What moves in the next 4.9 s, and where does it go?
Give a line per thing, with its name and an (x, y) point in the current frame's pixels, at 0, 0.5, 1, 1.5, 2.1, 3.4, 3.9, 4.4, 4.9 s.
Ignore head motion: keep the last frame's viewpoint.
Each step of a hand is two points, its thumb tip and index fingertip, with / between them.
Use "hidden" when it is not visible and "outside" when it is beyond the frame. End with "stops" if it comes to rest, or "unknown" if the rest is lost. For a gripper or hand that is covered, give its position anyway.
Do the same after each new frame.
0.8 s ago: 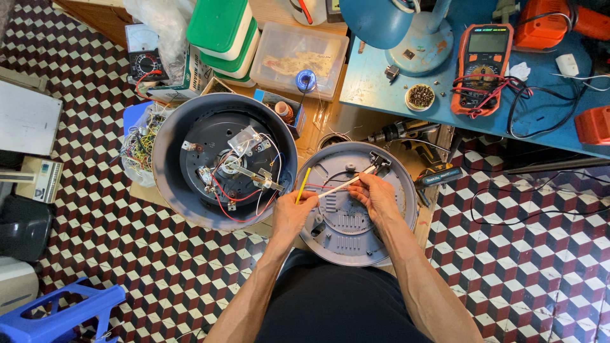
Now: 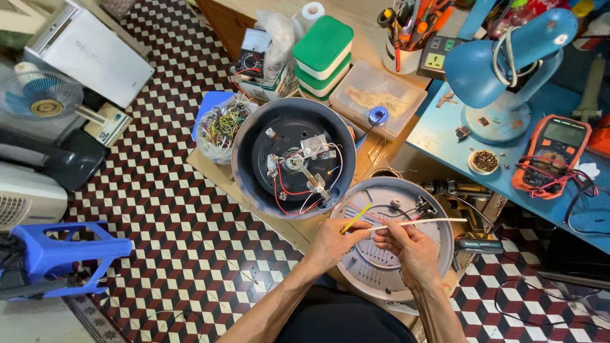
thin yellow sleeve tube: (349, 225) (329, 224) (328, 206) (306, 169) (293, 167) (288, 167) (281, 170) (272, 180) (273, 181)
thin white sleeve tube: (417, 222) (401, 213) (414, 200) (377, 187) (343, 167) (359, 164) (354, 165) (342, 162) (337, 165)
left hand: (366, 231)/(368, 227) (351, 234)/(354, 232) (341, 213)/(342, 207) (313, 174)/(312, 166) (300, 176)/(299, 170) (296, 178)/(298, 164) (291, 179)/(293, 164) (281, 191)/(282, 166) (282, 191)/(284, 165)
right hand: (393, 221)/(384, 223) (370, 225)/(364, 224) (378, 209)/(373, 206) (345, 177)/(343, 173) (317, 162)/(315, 168) (319, 162)/(318, 164) (316, 163)/(315, 167) (308, 164)/(308, 170) (301, 170)/(301, 174)

